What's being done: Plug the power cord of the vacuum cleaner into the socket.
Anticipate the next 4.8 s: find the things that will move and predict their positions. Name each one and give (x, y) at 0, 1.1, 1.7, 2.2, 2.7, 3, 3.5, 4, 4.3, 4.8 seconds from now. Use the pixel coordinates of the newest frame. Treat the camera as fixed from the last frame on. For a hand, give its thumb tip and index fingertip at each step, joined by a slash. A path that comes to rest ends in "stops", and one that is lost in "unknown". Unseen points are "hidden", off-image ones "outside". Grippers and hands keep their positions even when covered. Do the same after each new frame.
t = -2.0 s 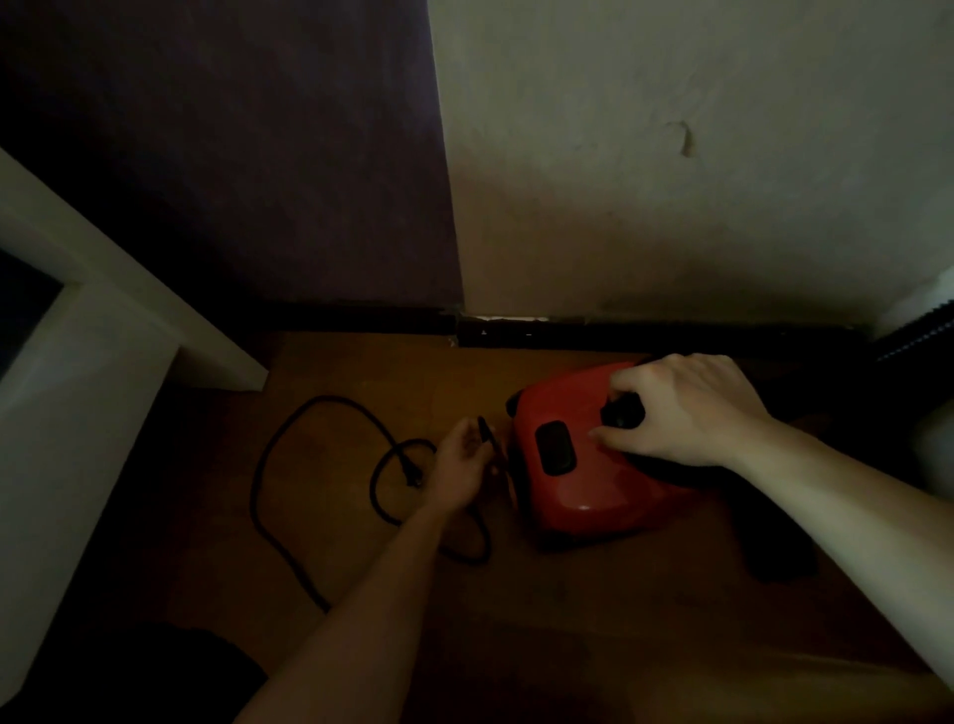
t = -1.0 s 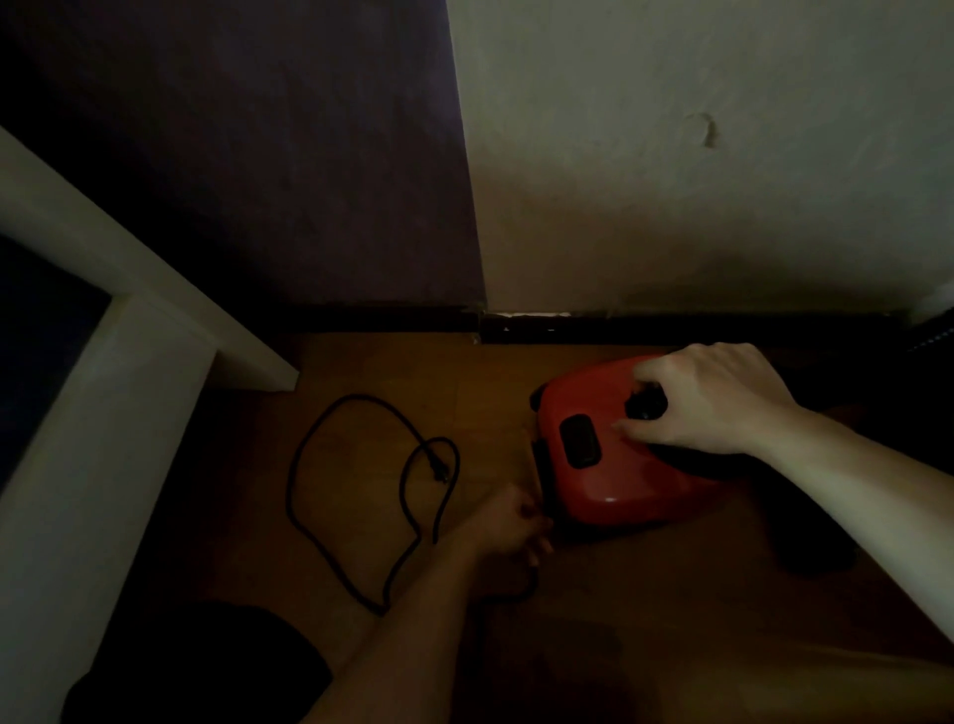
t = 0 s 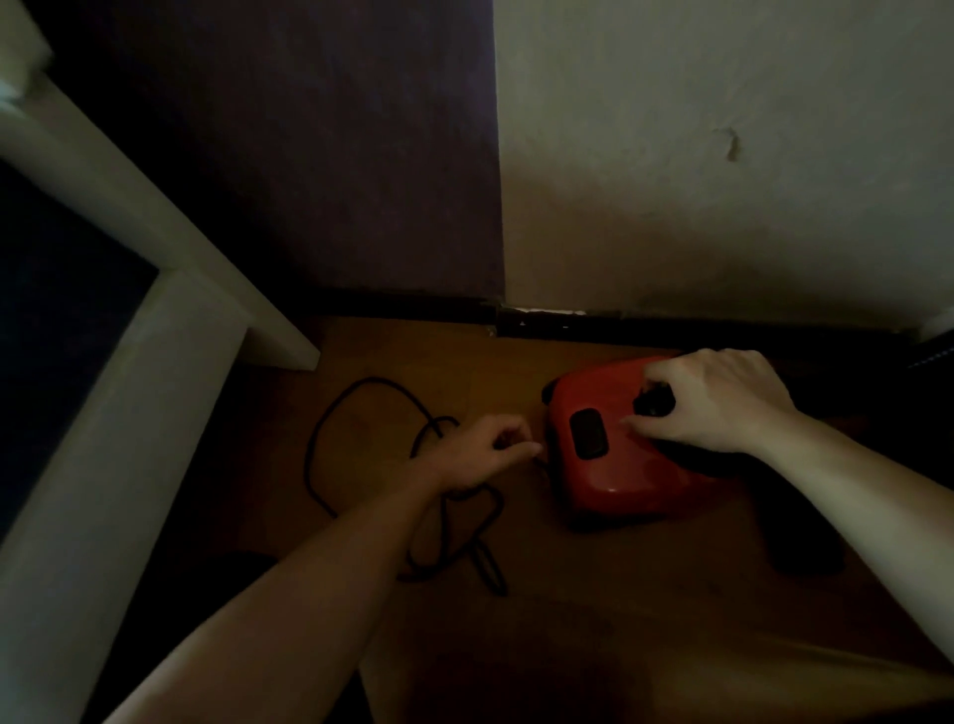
black power plug with cord: (438, 430) (438, 430) (447, 450) (395, 398) (365, 186) outside outside outside outside outside
left hand: (537, 446)/(532, 453) (415, 456)/(419, 451) (410, 432)/(435, 409) (367, 415)/(368, 398) (337, 208)/(367, 225) outside outside outside outside outside
right hand: (612, 415)/(633, 386) (509, 443)/(508, 408) (479, 464)/(472, 424) (536, 445)/(530, 406) (584, 286)/(586, 251) outside unknown

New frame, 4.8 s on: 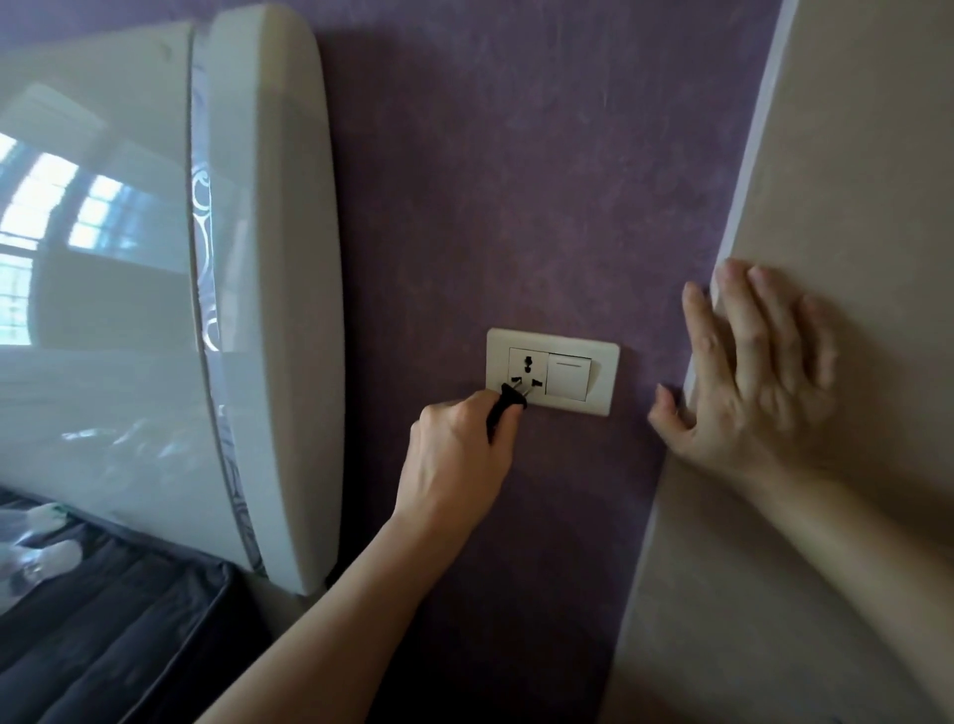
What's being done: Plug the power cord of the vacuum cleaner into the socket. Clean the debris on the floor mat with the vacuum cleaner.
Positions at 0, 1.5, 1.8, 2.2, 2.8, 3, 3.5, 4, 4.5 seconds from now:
black power plug with cord: (510, 399) (531, 383) (526, 384) (525, 385) (528, 376) (534, 367) stops
left hand: (516, 401)/(496, 431) (535, 375)/(510, 414) (539, 380)/(515, 421) (538, 379)/(517, 417) (561, 377)/(541, 380) (584, 261)/(558, 254) unknown
right hand: (674, 372)/(709, 280) (660, 373)/(693, 283) (662, 376)/(681, 288) (665, 377)/(680, 289) (683, 402)/(676, 289) (689, 331)/(677, 185) unknown

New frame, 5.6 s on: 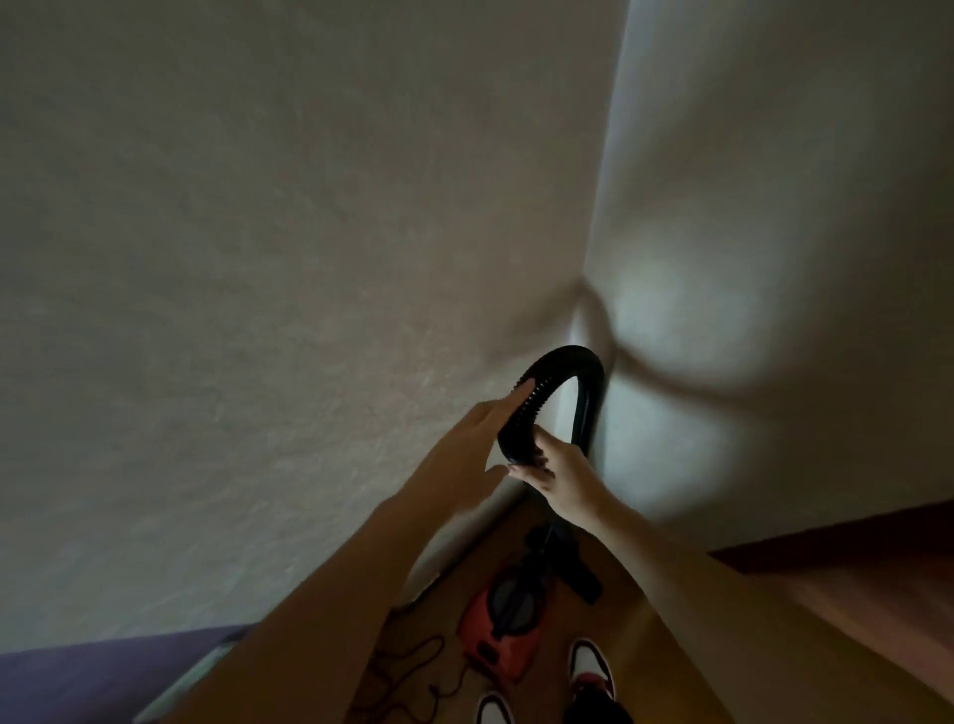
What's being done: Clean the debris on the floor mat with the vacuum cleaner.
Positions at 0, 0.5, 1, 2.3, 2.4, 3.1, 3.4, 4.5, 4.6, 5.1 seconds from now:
black vacuum wand with floor nozzle and hose: (546, 485) (593, 602) outside outside outside outside outside outside outside outside
left hand: (517, 456)/(522, 381) (577, 567)/(611, 526) outside/(693, 644) outside outside outside outside (464, 685)/(493, 675) (463, 685)/(490, 676) (454, 694)/(489, 677)
right hand: (507, 467)/(508, 439) (552, 560)/(557, 537) outside/(648, 697) outside outside outside outside outside outside outside

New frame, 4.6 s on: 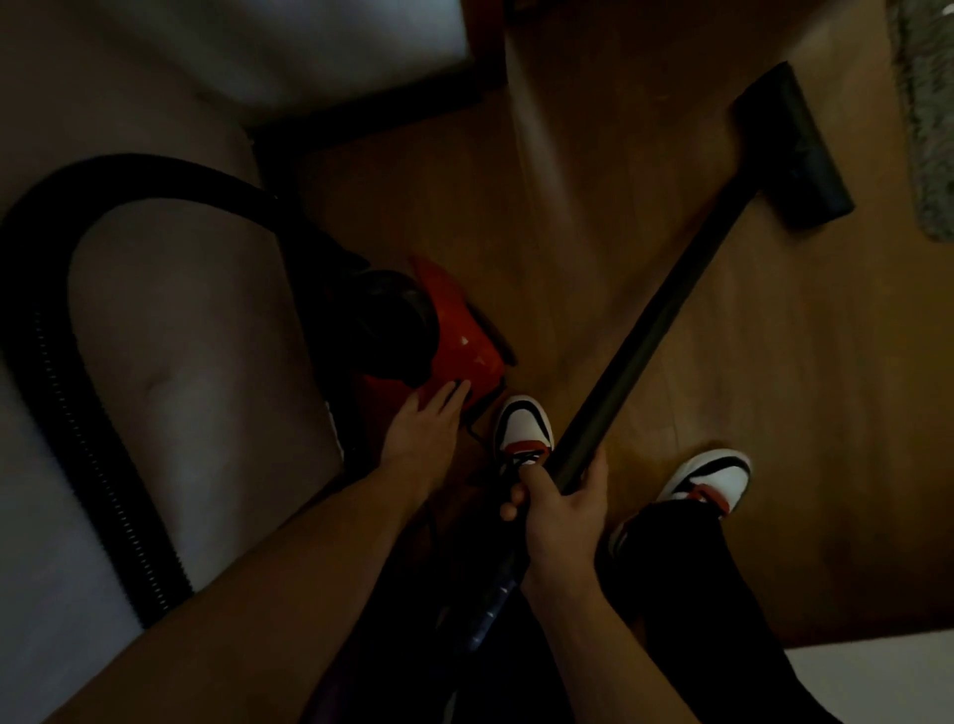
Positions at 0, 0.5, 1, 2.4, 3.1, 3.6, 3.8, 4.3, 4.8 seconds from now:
black vacuum wand with floor nozzle and hose: (629, 363) (615, 389) (615, 422) (919, 330) (903, 321) outside outside outside outside
left hand: (442, 445)/(458, 397) (448, 463)/(456, 401) (476, 469)/(461, 401) (826, 423)/(820, 426) (833, 441)/(822, 414) (881, 407)/(865, 384) (935, 375)/(887, 348) outside (904, 353)/(868, 329)
right hand: (524, 467)/(574, 415) (523, 470)/(559, 430) (539, 494)/(579, 445) (799, 418)/(831, 373) (785, 383)/(810, 364) (856, 288)/(887, 273) (892, 273)/(917, 252) outside (873, 248)/(899, 222)

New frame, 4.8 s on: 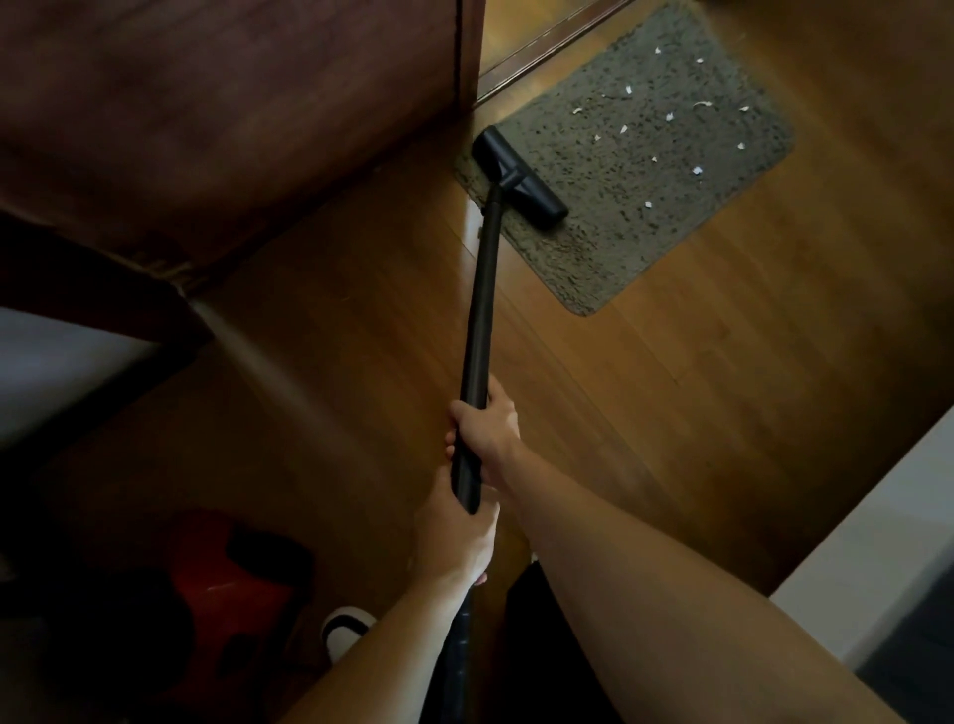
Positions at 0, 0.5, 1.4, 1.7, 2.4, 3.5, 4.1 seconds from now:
black vacuum wand with floor nozzle and hose: (479, 343) (433, 385) (568, 337) (615, 320) (549, 382) (549, 279) (599, 191)
left hand: (491, 487)/(472, 472) (444, 530)/(421, 504) (568, 471)/(544, 447) (615, 448)/(587, 428) (531, 526)/(505, 485) (566, 405)/(540, 380) (623, 300)/(597, 285)
right hand: (452, 409)/(473, 374) (406, 448)/(433, 406) (532, 391)/(553, 361) (576, 371)/(593, 344) (506, 439)/(531, 407) (519, 347)/(537, 315) (572, 252)/(586, 228)

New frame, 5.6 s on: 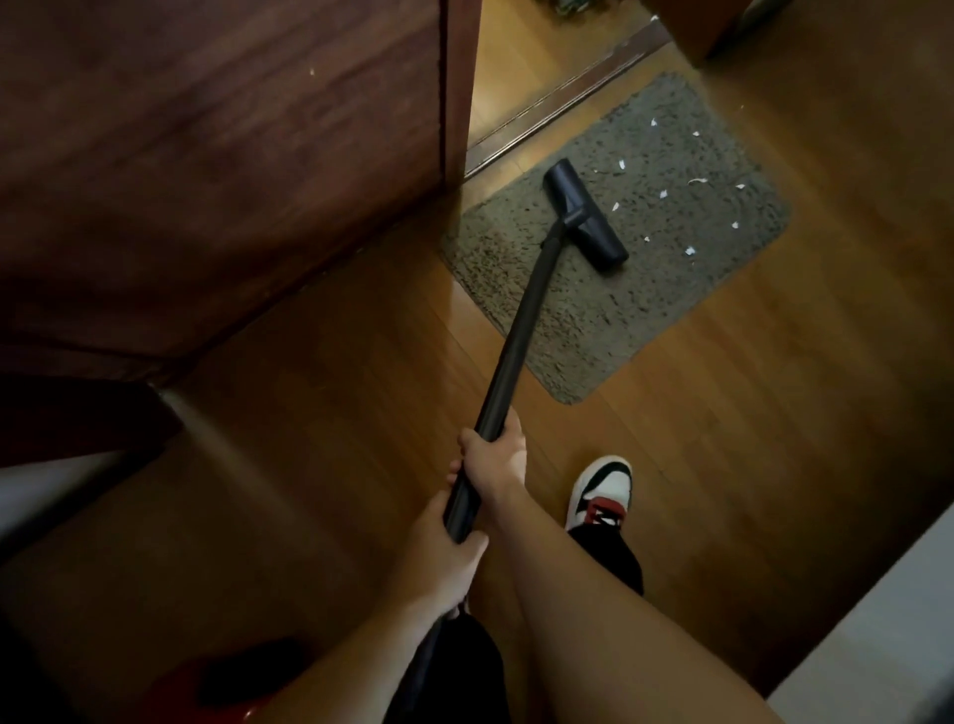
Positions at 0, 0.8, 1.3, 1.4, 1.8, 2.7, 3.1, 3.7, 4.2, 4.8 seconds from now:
black vacuum wand with floor nozzle and hose: (507, 376) (593, 282) (603, 281) (594, 295) (530, 375) (544, 368) (609, 311) (621, 317) (563, 397) (607, 406)
left hand: (480, 527)/(468, 478) (587, 408)/(579, 382) (596, 407)/(591, 376) (581, 429)/(574, 409) (510, 534)/(507, 533) (523, 513)/(517, 513) (590, 440)/(580, 437) (595, 448)/(585, 445) (517, 548)/(510, 546) (574, 564)/(566, 563)
right hand: (466, 439)/(494, 409) (560, 337)/(571, 331) (567, 336)/(580, 331) (557, 352)/(570, 345) (491, 441)/(519, 406) (496, 428)/(522, 402) (562, 366)/(582, 347) (569, 373)/(592, 358) (503, 456)/(529, 435) (549, 466)/(570, 448)

